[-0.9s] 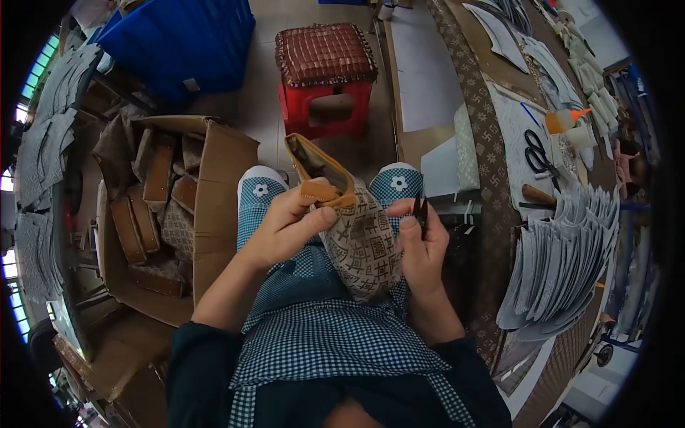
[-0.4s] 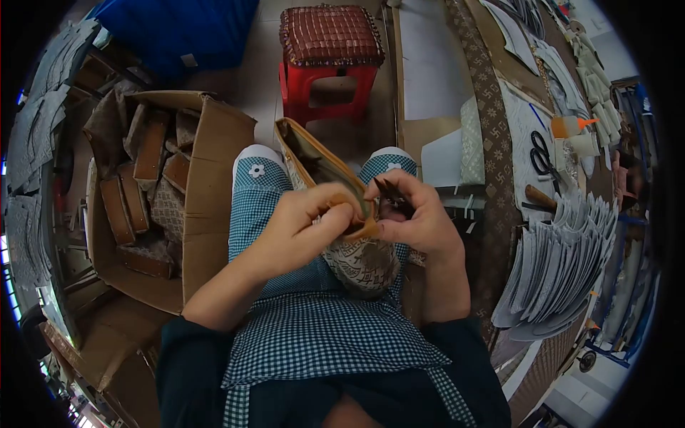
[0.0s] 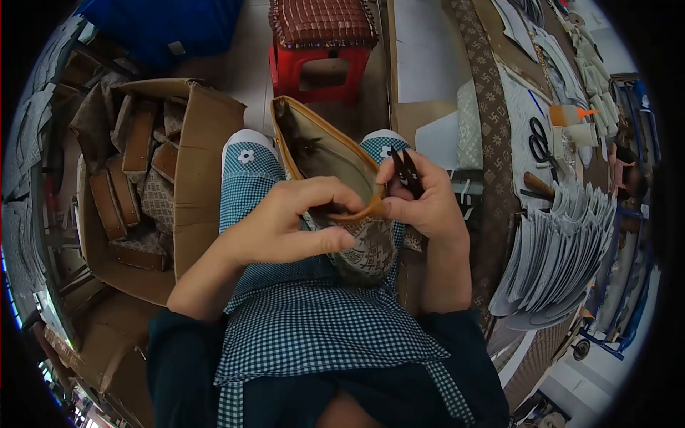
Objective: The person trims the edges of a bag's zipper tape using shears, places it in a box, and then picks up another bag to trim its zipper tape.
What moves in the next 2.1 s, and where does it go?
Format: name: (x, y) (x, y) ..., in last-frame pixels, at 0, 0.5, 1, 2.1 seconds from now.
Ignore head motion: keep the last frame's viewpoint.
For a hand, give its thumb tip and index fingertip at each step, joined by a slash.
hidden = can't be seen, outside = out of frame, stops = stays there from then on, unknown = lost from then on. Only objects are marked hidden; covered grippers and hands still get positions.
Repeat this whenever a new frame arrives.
left hand: (349, 231)/(357, 212) (357, 193)/(357, 182) (362, 193)/(362, 184) (342, 170)/(357, 168)
right hand: (377, 208)/(381, 178) (379, 220)/(389, 196) (377, 208)/(387, 187) (397, 210)/(401, 189)

